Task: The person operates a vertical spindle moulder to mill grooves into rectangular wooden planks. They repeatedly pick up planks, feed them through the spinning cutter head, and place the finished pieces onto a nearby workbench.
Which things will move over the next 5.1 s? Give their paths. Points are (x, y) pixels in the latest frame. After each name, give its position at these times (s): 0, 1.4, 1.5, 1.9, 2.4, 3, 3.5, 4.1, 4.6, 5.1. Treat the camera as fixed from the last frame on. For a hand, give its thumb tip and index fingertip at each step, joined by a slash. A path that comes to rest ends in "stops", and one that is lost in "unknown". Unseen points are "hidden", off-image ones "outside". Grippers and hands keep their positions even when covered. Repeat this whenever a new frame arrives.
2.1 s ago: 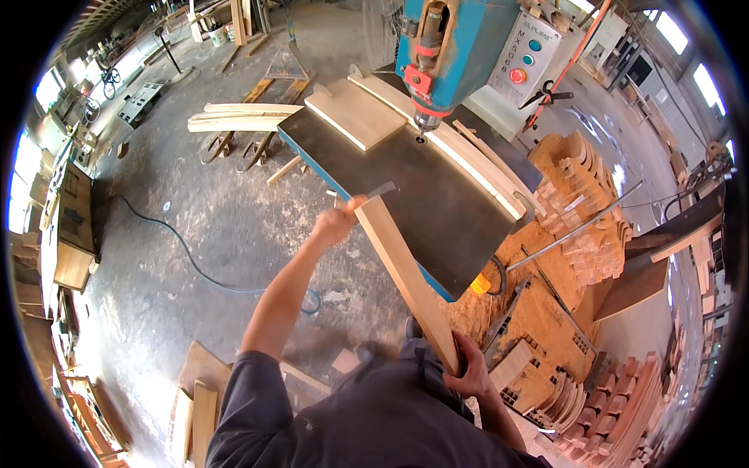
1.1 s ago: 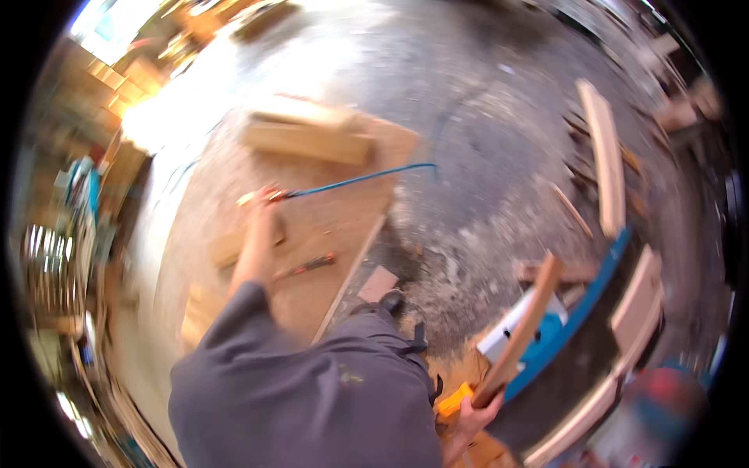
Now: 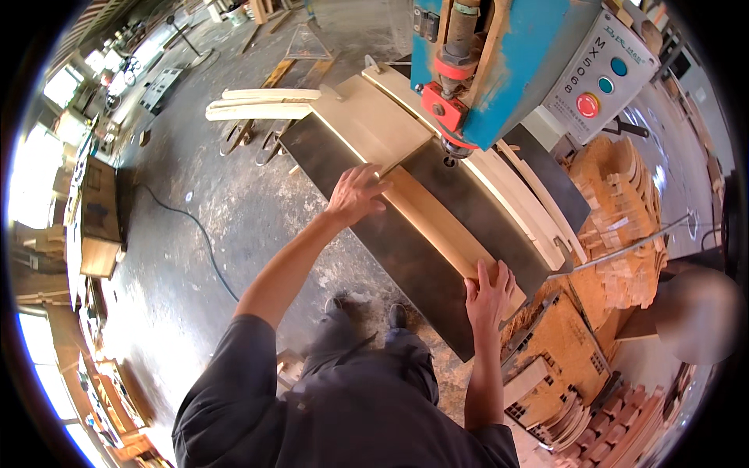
rectangular wooden plank with rounded edge: (447, 234) (466, 209) (466, 208) (468, 203) (474, 203) (475, 202) (475, 200) stops
left hand: (380, 208)/(390, 185) (414, 178)/(425, 157) (416, 175)/(427, 156) (418, 172)/(429, 153) (420, 173)/(432, 153) (422, 171)/(434, 152) (424, 169)/(436, 150) (428, 167)/(439, 149) stops
right hand: (468, 281)/(482, 263) (475, 242)/(493, 227) (477, 241)/(495, 225) (479, 238)/(497, 223) (483, 236)/(500, 220) (486, 235)/(502, 219) (488, 232)/(505, 217) stops

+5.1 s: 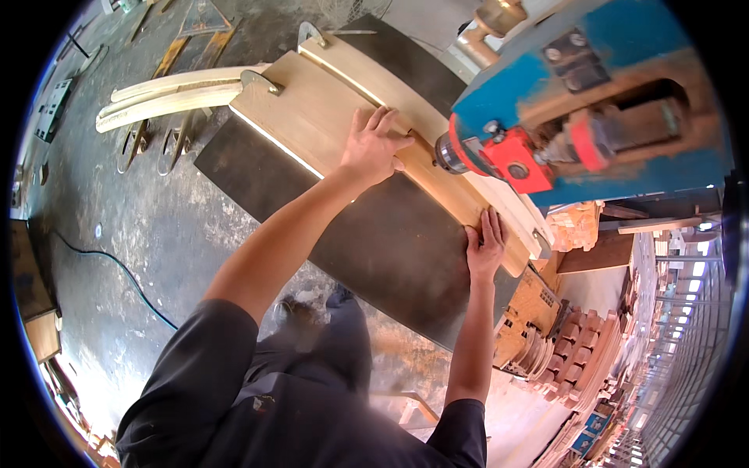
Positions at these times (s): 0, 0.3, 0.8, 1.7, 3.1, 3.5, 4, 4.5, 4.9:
rectangular wooden plank with rounded edge: (459, 197) (465, 198) (457, 204) (461, 204) (474, 216) stops
left hand: (398, 163)/(411, 137) (400, 161)/(394, 131) (415, 173)/(389, 155) (416, 175)/(390, 160) (423, 182)/(400, 167) (425, 184)/(404, 169) (418, 179)/(403, 170) (423, 181)/(409, 184) (426, 183)/(413, 182)
right hand: (471, 225)/(486, 210) (470, 221)/(486, 206) (459, 222)/(473, 204) (481, 247)/(477, 223) (512, 263)/(500, 257) stops

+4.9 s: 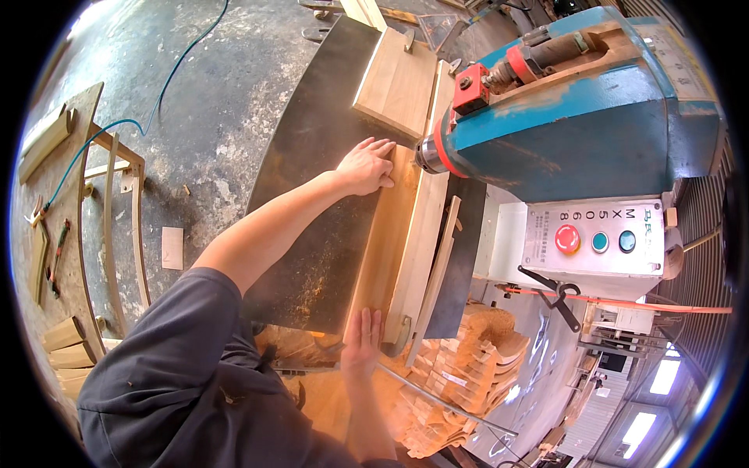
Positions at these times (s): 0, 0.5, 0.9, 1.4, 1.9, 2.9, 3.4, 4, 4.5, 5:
rectangular wooden plank with rounded edge: (384, 242) (383, 248) (382, 250) (378, 265) (352, 389) (324, 342) (340, 353) (339, 414) (340, 416) (318, 410)
orange air blow gun with blue hose: (36, 215) (36, 215) (36, 215) (36, 215) (36, 215) (40, 213) hidden (238, 67) (184, 193) (74, 271)
left hand: (389, 185)/(383, 175) (385, 190)/(379, 180) (385, 193)/(379, 182) (382, 207)/(375, 195) (239, 280)/(236, 276) (49, 186)/(55, 189) unknown
right hand: (357, 331)/(358, 312) (354, 335)/(356, 317) (353, 336)/(354, 319) (351, 348)/(351, 334) (335, 395)/(347, 391) (287, 423)/(304, 406) (274, 417)/(286, 403) (246, 442)/(259, 433) (242, 447)/(257, 443) (238, 445)/(262, 438)

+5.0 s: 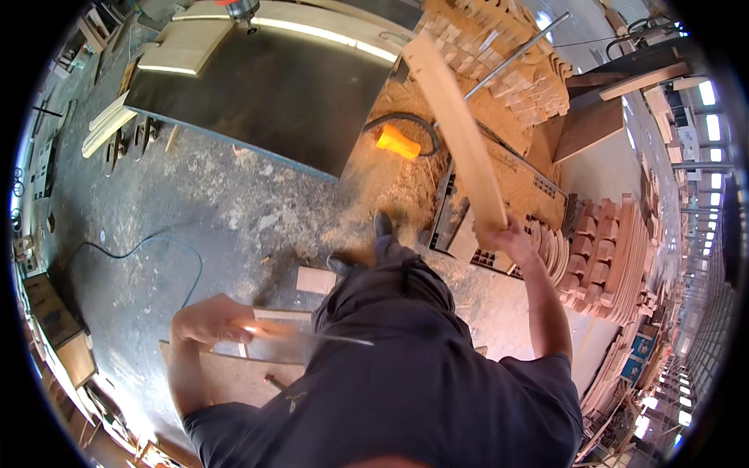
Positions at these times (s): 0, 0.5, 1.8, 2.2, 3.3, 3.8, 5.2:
rectangular wooden plank with rounded edge: (463, 138) (447, 163) (336, 106) (321, 102) (328, 105) (346, 72) (323, 58)
orange air blow gun with blue hose: (267, 330) (312, 160) (259, 415) stops
thin wooden spacer strip: (355, 12) (355, 12) (355, 12) (355, 12) (335, 14) (322, 38) (316, 36)
left hand: (261, 334)/(255, 327) (305, 188)/(288, 193) (229, 415)/(225, 421) (289, 157)/(264, 145) (325, 87)/(291, 78) (331, 50)/(307, 43) (299, 52)/(267, 60)
right hand: (489, 233)/(488, 208) (510, 229)/(505, 196) (402, 144)/(405, 106) (383, 120)/(386, 87) (395, 43)/(391, 37) (367, 57)/(358, 50) (381, 95)/(373, 83)

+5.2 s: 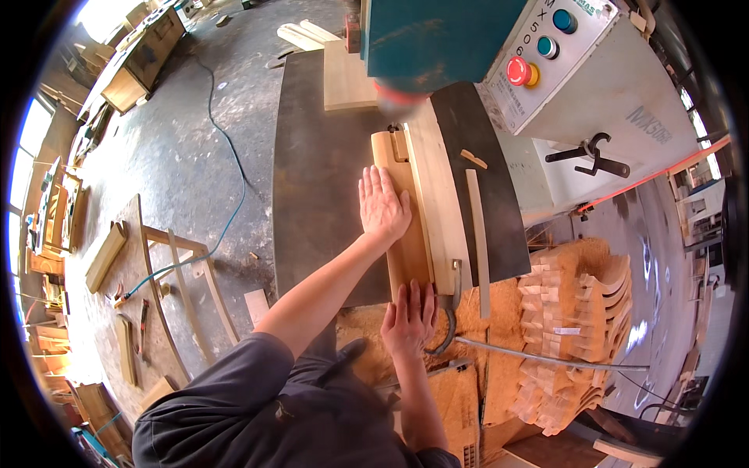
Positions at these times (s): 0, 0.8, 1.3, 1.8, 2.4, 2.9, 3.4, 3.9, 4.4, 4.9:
rectangular wooden plank with rounded edge: (405, 222) (402, 219) (403, 214) (402, 210) (403, 207) (404, 205) (401, 199) (401, 196) (402, 191) (402, 189)
left hand: (403, 192)/(379, 167) (402, 187)/(378, 162) (402, 185)/(378, 160) (400, 181)/(379, 158) (400, 176)/(379, 154) (400, 170)/(380, 149) (399, 165)/(380, 145) (398, 161)/(380, 141) stops
right hand: (396, 303)/(405, 287) (393, 296)/(403, 280) (394, 293)/(403, 277) (393, 290)/(402, 272) (394, 284)/(403, 266) unknown

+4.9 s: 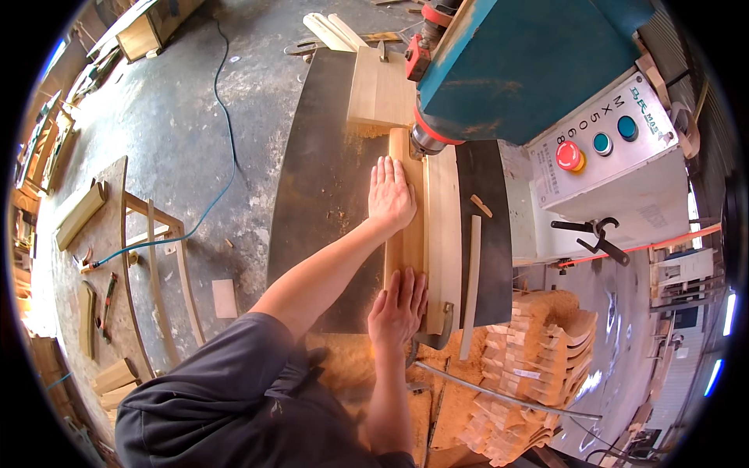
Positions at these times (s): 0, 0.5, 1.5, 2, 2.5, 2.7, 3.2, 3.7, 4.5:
rectangular wooden plank with rounded edge: (406, 220) (405, 223) (399, 293) (398, 287) (386, 294) (390, 294) (399, 291) stops
thin wooden spacer strip: (472, 285) (472, 285) (473, 285) (434, 302) (421, 275) (419, 277) (423, 272) (392, 265) (417, 272)
left hand: (407, 185)/(393, 161) (407, 188)/(392, 163) (413, 262)/(422, 240) (410, 268)/(416, 255) (398, 273)/(406, 260) (396, 267)/(400, 241) (405, 262)/(415, 241) (392, 267)/(410, 250) (398, 273)/(408, 251)
right hand: (385, 292)/(398, 273) (384, 295)/(397, 275) (459, 338)/(475, 335) (428, 370)/(428, 371) (416, 331)/(414, 338) (415, 337)/(418, 341) (424, 335)/(428, 340) (407, 329)/(412, 325) (412, 334)/(413, 341)

